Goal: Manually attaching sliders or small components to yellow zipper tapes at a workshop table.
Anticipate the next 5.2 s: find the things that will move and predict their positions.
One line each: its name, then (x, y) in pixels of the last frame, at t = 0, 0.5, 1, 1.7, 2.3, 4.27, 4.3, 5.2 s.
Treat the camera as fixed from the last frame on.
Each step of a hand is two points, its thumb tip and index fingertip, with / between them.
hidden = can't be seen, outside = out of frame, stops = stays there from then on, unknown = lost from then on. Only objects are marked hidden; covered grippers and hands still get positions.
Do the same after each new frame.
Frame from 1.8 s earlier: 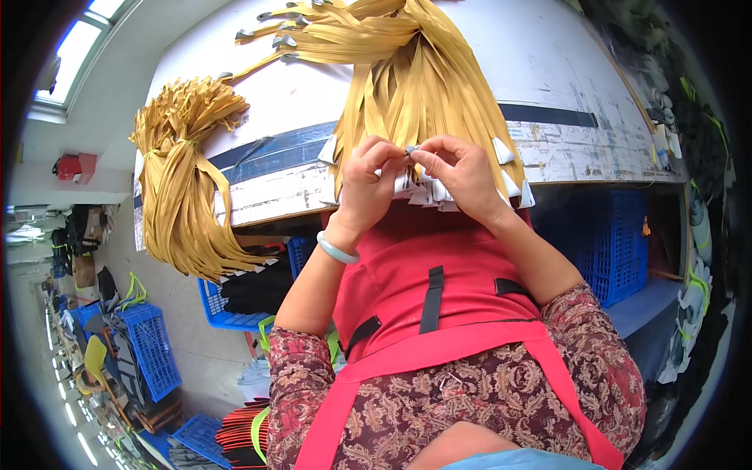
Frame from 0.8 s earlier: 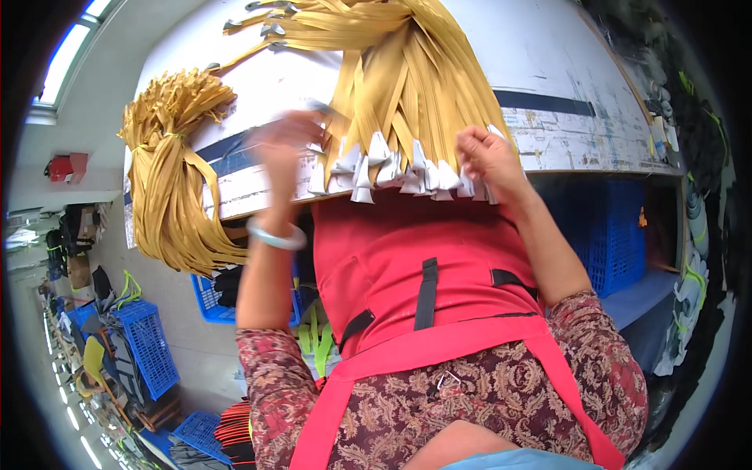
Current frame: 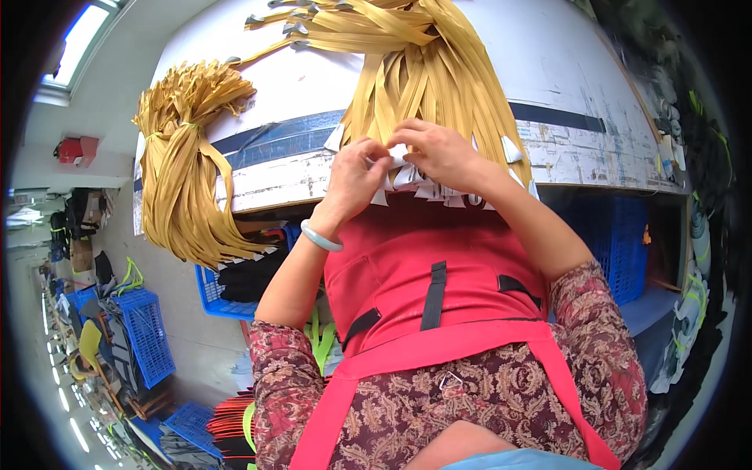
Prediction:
yellow zipper tape with grey end tab: (387, 103) (396, 93) (398, 74) (401, 81) (406, 81) hidden hidden hidden
left hand: (389, 163)/(386, 159) (388, 164)/(389, 152) (395, 126)/(394, 114) (406, 150)/(404, 142) (383, 132)/(382, 122) (348, 158)/(359, 146) (373, 182)/(389, 172) (380, 187)/(385, 181)
right hand: (407, 157)/(394, 146) (408, 163)/(405, 157) (408, 117)/(410, 115) (412, 138)/(412, 138) (404, 133)/(403, 131) (431, 154)/(431, 159) (431, 155)/(431, 160) (426, 168)/(427, 169)

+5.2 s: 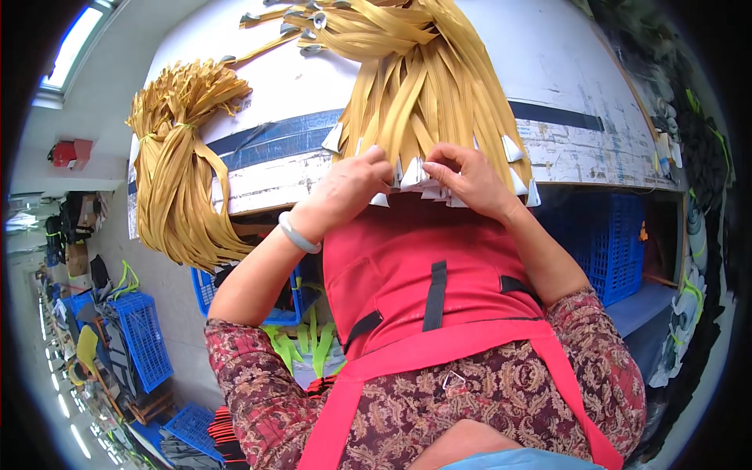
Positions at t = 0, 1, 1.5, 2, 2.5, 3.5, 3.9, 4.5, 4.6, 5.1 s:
yellow zipper tape with grey end tab: (397, 112) (413, 80) (398, 91) (380, 90) hidden hidden hidden hidden hidden hidden
yellow zipper tape with grey end tab: hidden hidden hidden hidden (418, 118) (410, 84) (407, 83) (400, 83) (398, 86) (392, 101)
left hand: (382, 188)/(387, 181) (391, 128)/(388, 133) (395, 148)/(398, 137) (339, 139)/(344, 136) (409, 165)/(417, 160) (404, 140)/(404, 133) (402, 130)/(400, 125) (402, 135)/(405, 126) (398, 136)/(399, 126) (387, 152)/(388, 152)
right hand: (429, 168)/(429, 169) (405, 132)/(413, 126) (417, 136)/(414, 136) (445, 153)/(446, 164) (446, 178)/(443, 170) (419, 147)/(420, 138) (408, 135)/(417, 131) (419, 134)/(413, 127) (420, 133)/(414, 127) (430, 146)/(434, 155)

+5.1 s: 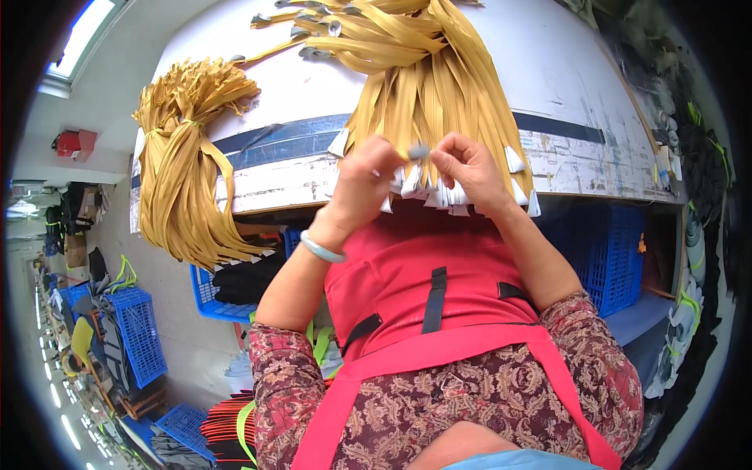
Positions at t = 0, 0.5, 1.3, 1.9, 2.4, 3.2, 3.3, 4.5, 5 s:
yellow zipper tape with grey end tab: hidden hidden (430, 123) (418, 97) (421, 92) (364, 68) hidden hidden hidden
left hand: (391, 158)/(391, 159) (387, 173)/(396, 166) (422, 181)/(423, 173) (406, 148)/(406, 142) (402, 144)/(398, 149) (317, 121)/(324, 116) (235, 99)/(242, 89) (416, 177)/(409, 150) (406, 163)/(400, 156)
right hand: (433, 154)/(437, 162) (434, 164)/(441, 164) (440, 172)/(442, 170) (415, 161)/(418, 154) (413, 145)/(420, 145) (458, 140)/(456, 154) (468, 139)/(466, 151) (422, 151)/(423, 150) (416, 154)/(414, 147)

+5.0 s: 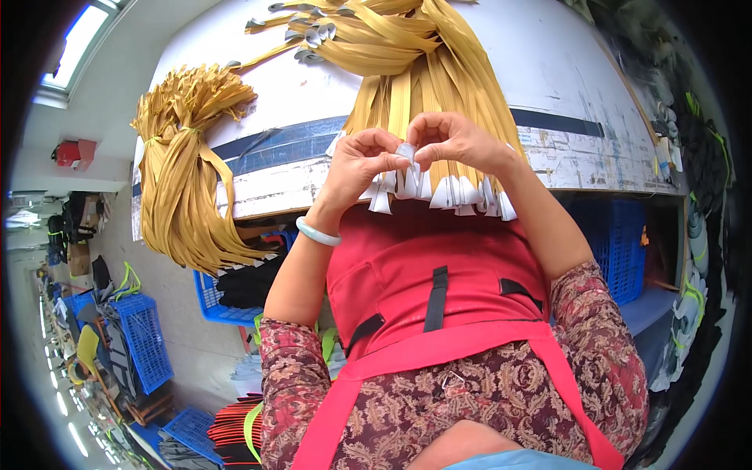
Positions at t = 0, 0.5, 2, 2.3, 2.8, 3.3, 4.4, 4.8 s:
yellow zipper tape with grey end tab: (401, 101) (401, 100) (343, 80) stops
yellow zipper tape with grey end tab: hidden hidden (396, 130) (388, 131) (390, 121) (381, 123) (381, 108) (383, 101)
left hand: (404, 164)/(399, 157) (402, 159)/(397, 152) (383, 167)/(389, 159) (381, 184)/(383, 172) (404, 185)/(398, 166) (386, 174)/(384, 167) (387, 163)/(384, 153) (377, 140)/(377, 137)
right hand: (415, 154)/(412, 147) (412, 156)/(413, 147) (418, 176)/(415, 170) (410, 180)/(404, 173) (410, 175)/(403, 162) (401, 170)/(392, 164) (394, 155)/(392, 153) (386, 145)/(389, 140)

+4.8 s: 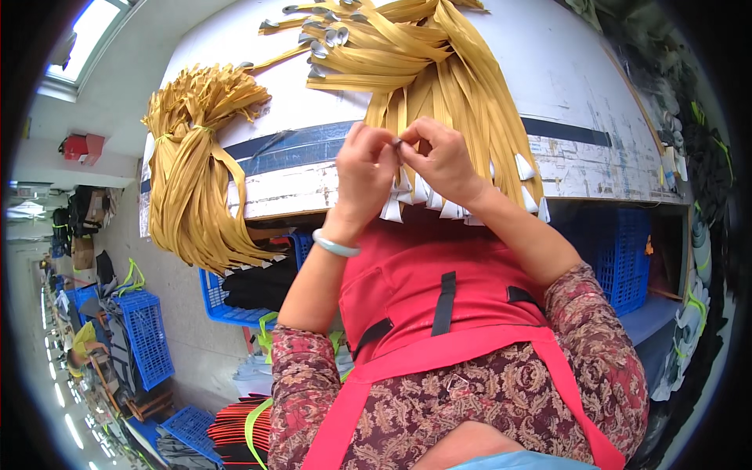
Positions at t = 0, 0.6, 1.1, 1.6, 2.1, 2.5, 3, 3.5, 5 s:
yellow zipper tape with grey end tab: (402, 108) (402, 124) (359, 107) (359, 107) (359, 107) (359, 107) (359, 107) (359, 107) hidden
yellow zipper tape with grey end tab: hidden hidden hidden (399, 130) (401, 104) (395, 106) (400, 116) (395, 122) (334, 86)
left hand: (392, 145)/(392, 143) (393, 166)/(394, 164) (280, 131)/(279, 121) (393, 188)/(398, 178) (390, 166)/(389, 158) (392, 159)/(388, 148) (373, 147)/(372, 127) (367, 160)/(373, 159) (392, 172)/(394, 163)
right hand: (401, 151)/(404, 146) (413, 155)/(414, 164) (431, 169)/(431, 173) (411, 185)/(411, 178) (400, 165)/(398, 155) (400, 154)/(404, 150) (402, 152)/(399, 145) (418, 151)/(419, 158) (401, 171)/(399, 166)

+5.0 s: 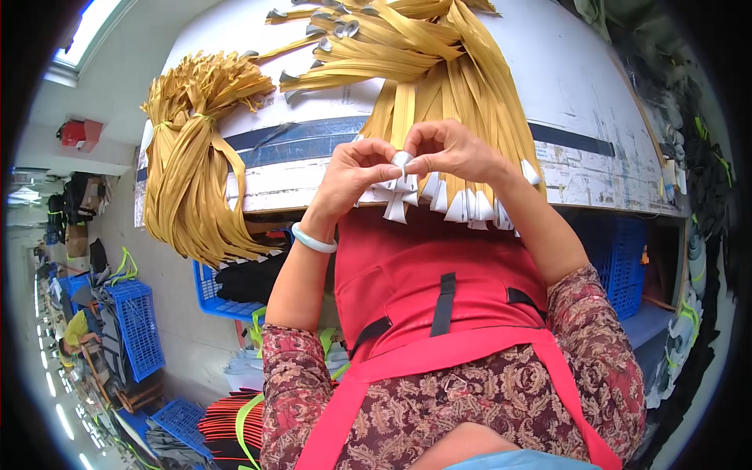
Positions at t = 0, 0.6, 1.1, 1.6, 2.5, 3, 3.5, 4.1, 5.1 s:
yellow zipper tape with grey end tab: (404, 108) (402, 111) (332, 93) hidden hidden hidden hidden hidden hidden
yellow zipper tape with grey end tab: hidden hidden (409, 123) (404, 123) (418, 119) (429, 101) (436, 97) (422, 108) hidden
left hand: (398, 170)/(399, 161) (386, 165)/(393, 157) (279, 130)/(285, 132) (373, 182)/(374, 172) (379, 177)/(383, 167) (420, 154)/(409, 137) (421, 152)/(415, 148) (408, 161)/(405, 156) (374, 174)/(378, 167)
right hand: (408, 169)/(405, 164) (404, 153)/(401, 150) (454, 134)/(457, 146) (406, 180)/(407, 174) (405, 184)/(401, 174) (426, 146)/(422, 147) (426, 148)/(432, 148) (427, 142)/(427, 145) (408, 192)/(403, 186)

